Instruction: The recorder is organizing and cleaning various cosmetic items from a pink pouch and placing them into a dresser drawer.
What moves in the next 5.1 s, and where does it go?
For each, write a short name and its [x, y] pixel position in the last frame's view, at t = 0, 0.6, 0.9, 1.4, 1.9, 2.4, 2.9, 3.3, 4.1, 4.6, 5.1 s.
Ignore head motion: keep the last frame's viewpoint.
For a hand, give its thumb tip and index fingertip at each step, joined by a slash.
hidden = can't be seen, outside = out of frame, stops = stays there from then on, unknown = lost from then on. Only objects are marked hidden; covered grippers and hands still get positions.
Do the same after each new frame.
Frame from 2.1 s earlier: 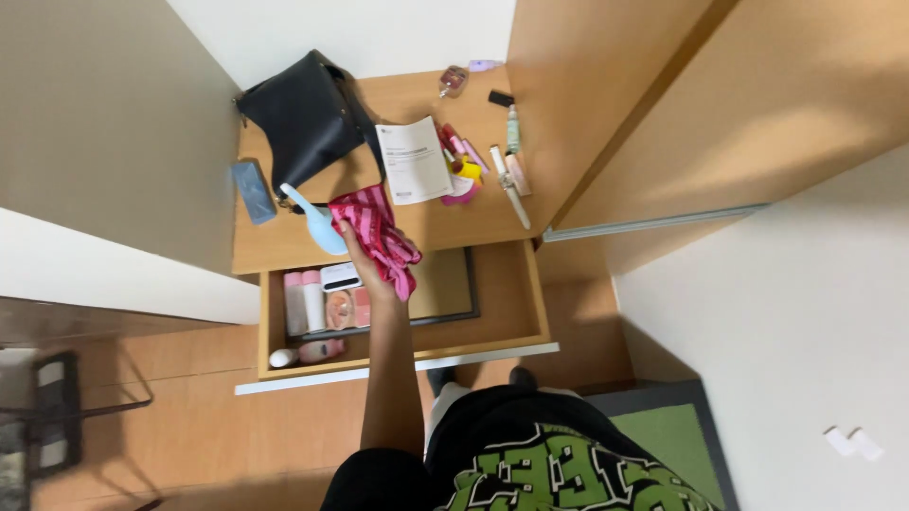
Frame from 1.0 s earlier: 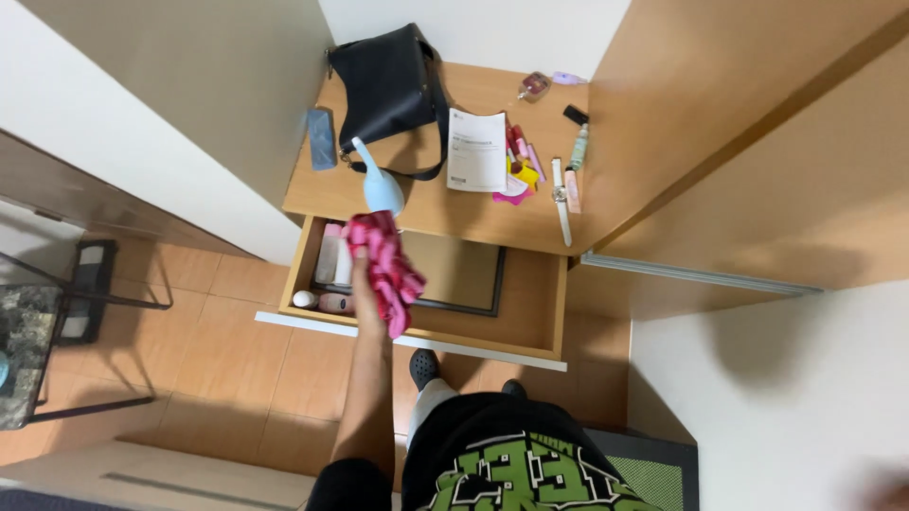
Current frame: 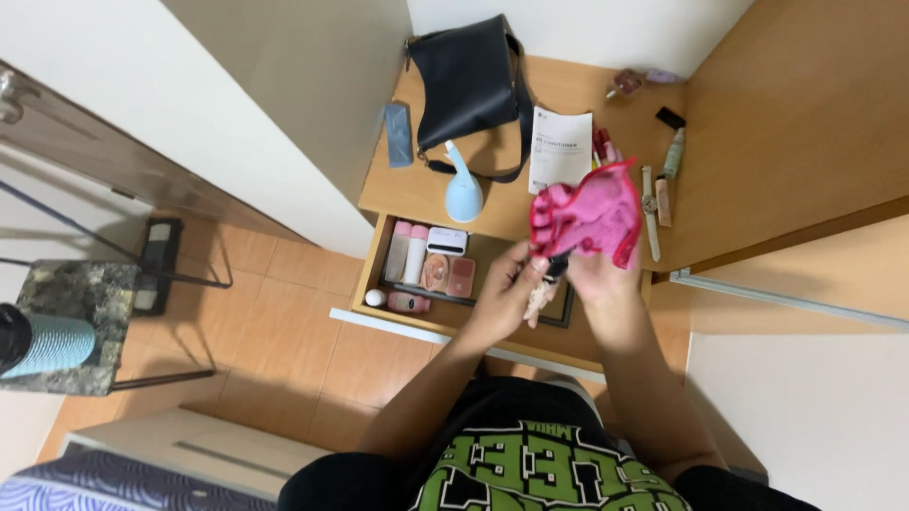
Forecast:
pink striped cloth: [591, 216] [674, 270] [589, 339] [523, 311] [435, 314] [461, 358] [409, 441] [509, 442] [573, 387] [483, 349] [484, 329]
black-capped foundation bottle: [545, 287] [651, 329] [593, 343] [497, 366] [428, 397] [426, 363] [373, 391] [474, 370] [531, 429] [388, 379] [395, 347]
left hand: [543, 258]/[555, 261] [633, 314]/[643, 324] [603, 377]/[589, 341] [455, 369]/[495, 332] [439, 400]/[435, 355] [411, 384]/[434, 362] [349, 426]/[392, 369] [468, 395]/[483, 371] [567, 441]/[539, 405] [415, 362]/[410, 364] [418, 340]/[405, 346]
right hand: [611, 205]/[570, 189] [684, 269]/[653, 248] [593, 364]/[601, 314] [548, 339]/[521, 298] [446, 321]/[443, 312] [439, 395]/[447, 348] [404, 487]/[412, 388] [508, 492]/[496, 414] [579, 400]/[554, 362] [494, 344]/[476, 333] [488, 334]/[497, 320]

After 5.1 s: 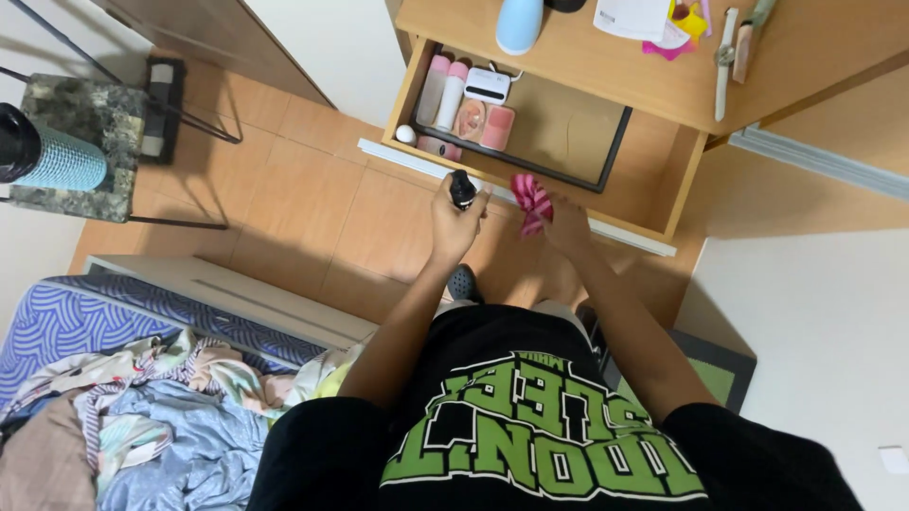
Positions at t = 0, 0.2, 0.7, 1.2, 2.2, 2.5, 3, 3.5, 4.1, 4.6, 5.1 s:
pink striped cloth: [533, 203] [530, 203] [529, 196] [570, 169] [513, 155] [503, 169] [488, 173] [516, 151] [579, 153] [569, 109] [534, 92]
black-capped foundation bottle: [463, 192] [455, 192] [491, 198] [553, 178] [499, 179] [485, 178] [460, 170] [482, 153] [534, 125] hidden hidden
left hand: [489, 185]/[474, 191] [479, 189]/[466, 196] [498, 194]/[492, 180] [565, 178]/[547, 168] [469, 150]/[495, 164] [459, 161]/[479, 170] [467, 169]/[481, 163] [509, 152]/[490, 140] [555, 123]/[542, 118] [585, 136]/[567, 104] [525, 112]/[537, 98]
right hand: [538, 207]/[547, 195] [538, 207]/[545, 197] [533, 205]/[531, 193] [573, 183]/[555, 173] [506, 187]/[499, 171] [484, 191]/[479, 171] [473, 194]/[474, 190] [520, 166]/[508, 147] [586, 175]/[575, 129] [594, 178]/[580, 108] [552, 154]/[548, 104]

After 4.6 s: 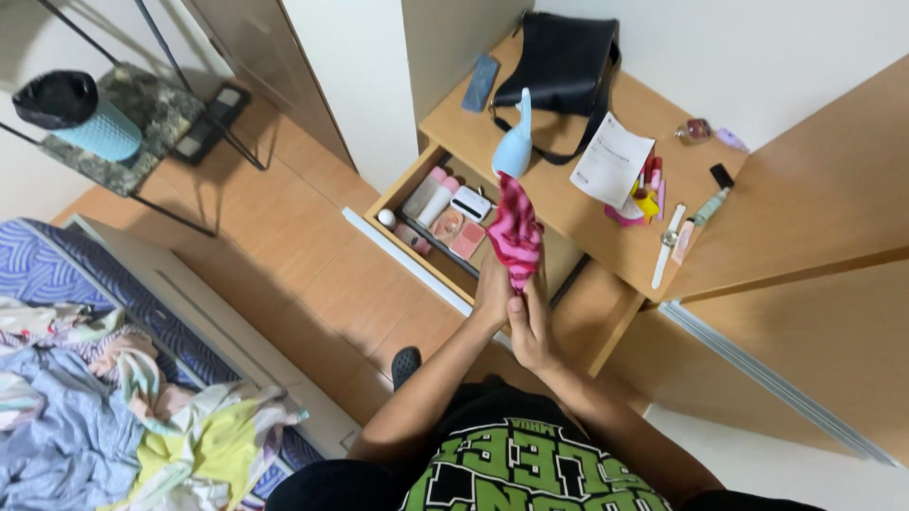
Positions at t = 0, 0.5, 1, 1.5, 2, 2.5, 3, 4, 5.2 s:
pink striped cloth: [517, 234] [498, 214] [463, 194] [492, 231] [506, 293] [546, 313] [556, 310] [482, 306] [654, 286]
black-capped foundation bottle: hidden hidden hidden hidden [496, 257] [449, 245] [439, 253] hidden [494, 267]
left hand: [532, 263]/[527, 236] [493, 229]/[509, 224] [463, 215]/[492, 210] [491, 245]/[493, 243] [509, 266]/[496, 245] [457, 254]/[449, 240] [446, 262]/[437, 245] [459, 262]/[446, 262] [673, 233]/[664, 234]
right hand: [519, 292]/[527, 238] [496, 263]/[506, 226] [460, 247]/[473, 214] [510, 227]/[502, 227] [515, 287]/[510, 282] [551, 309]/[549, 307] [560, 304]/[557, 301] [480, 304]/[479, 302] [673, 295]/[657, 290]

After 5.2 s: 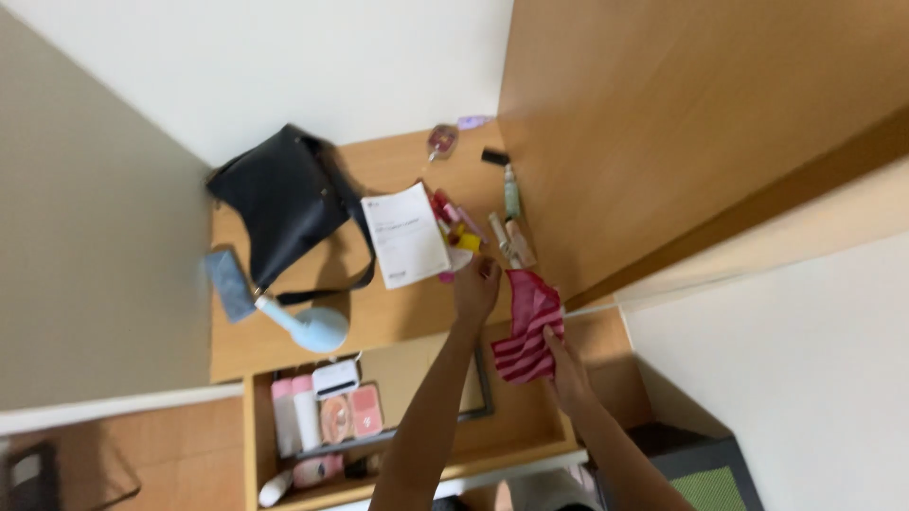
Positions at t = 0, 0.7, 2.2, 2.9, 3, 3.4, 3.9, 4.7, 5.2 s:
pink striped cloth: [530, 329] [539, 307] outside [599, 473] [572, 461] outside outside [373, 502] [455, 476]
small clear green spray bottle: [511, 194] [510, 188] hidden outside outside outside outside outside outside
left hand: [498, 264]/[493, 266] [516, 210]/[506, 206] outside/[586, 487] outside outside outside outside outside outside
right hand: [551, 330]/[536, 325] [555, 308]/[539, 308] outside/[598, 491] [616, 503]/[586, 446] [602, 465]/[570, 448] outside/[387, 507] outside outside/[401, 501] [460, 453]/[430, 426]

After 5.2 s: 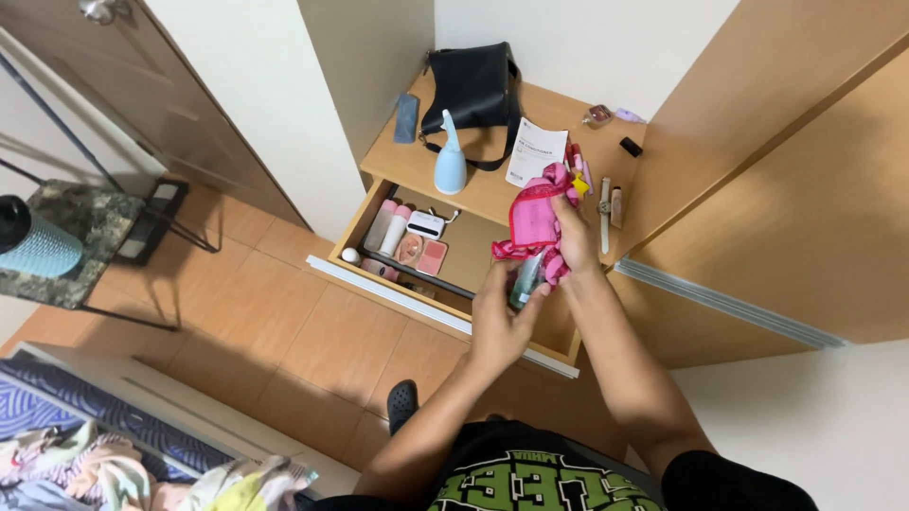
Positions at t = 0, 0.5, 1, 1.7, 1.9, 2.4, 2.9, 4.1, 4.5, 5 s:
pink striped cloth: [540, 220] [501, 206] [451, 219] [416, 247] [450, 233] [413, 214] [490, 252] [450, 271] [456, 268] [452, 237]
small clear green spray bottle: [527, 278] [494, 260] [433, 236] [354, 186] [406, 229] [393, 231] [480, 274] [422, 252] [431, 241] [430, 204]
left hand: [544, 288]/[525, 262] [481, 251]/[495, 260] [425, 211]/[407, 186] [364, 173]/[366, 185] [403, 221]/[401, 218] [420, 218]/[428, 214] [494, 268]/[480, 261] [415, 263]/[430, 242] [426, 247]/[432, 234] [445, 225]/[438, 203]
right hand: [560, 194]/[544, 185] [500, 204]/[492, 199] [448, 220]/[443, 206] [420, 243]/[417, 214] [462, 204]/[443, 215] [425, 252]/[416, 202] [484, 293]/[481, 266] [412, 297]/[405, 259] [421, 291]/[420, 269] [418, 245]/[424, 210]

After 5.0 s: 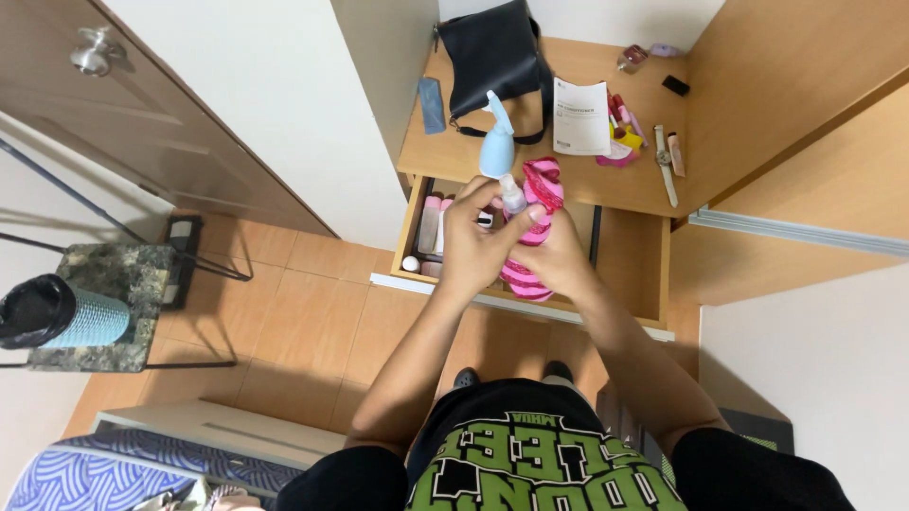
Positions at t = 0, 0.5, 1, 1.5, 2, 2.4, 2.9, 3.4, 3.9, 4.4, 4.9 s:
pink striped cloth: [537, 227] [573, 222] [590, 245] [541, 259] [492, 262] [529, 187] [537, 179] [588, 183] [581, 206] [581, 186] [550, 224]
small clear green spray bottle: [513, 199] [551, 189] [571, 217] [487, 202] [448, 193] [490, 234] [523, 218] [555, 202] [549, 191] [552, 230] [495, 215]
left hand: [542, 219]/[525, 197] [555, 217]/[543, 195] [566, 207]/[570, 201] [469, 182]/[488, 171] [464, 194]/[456, 174] [495, 237]/[498, 209] [512, 249]/[491, 205] [549, 250]/[548, 198] [572, 197]/[562, 175] [572, 220]/[555, 207] [514, 212]/[508, 204]
right hand: [501, 242]/[503, 206] [531, 232]/[534, 214] [567, 258]/[561, 255] [515, 263]/[507, 247] [517, 219]/[470, 211] [500, 193]/[492, 186] [508, 179]/[506, 187] [555, 198]/[547, 182] [574, 205]/[556, 187] [568, 189]/[554, 186] [526, 230]/[525, 219]

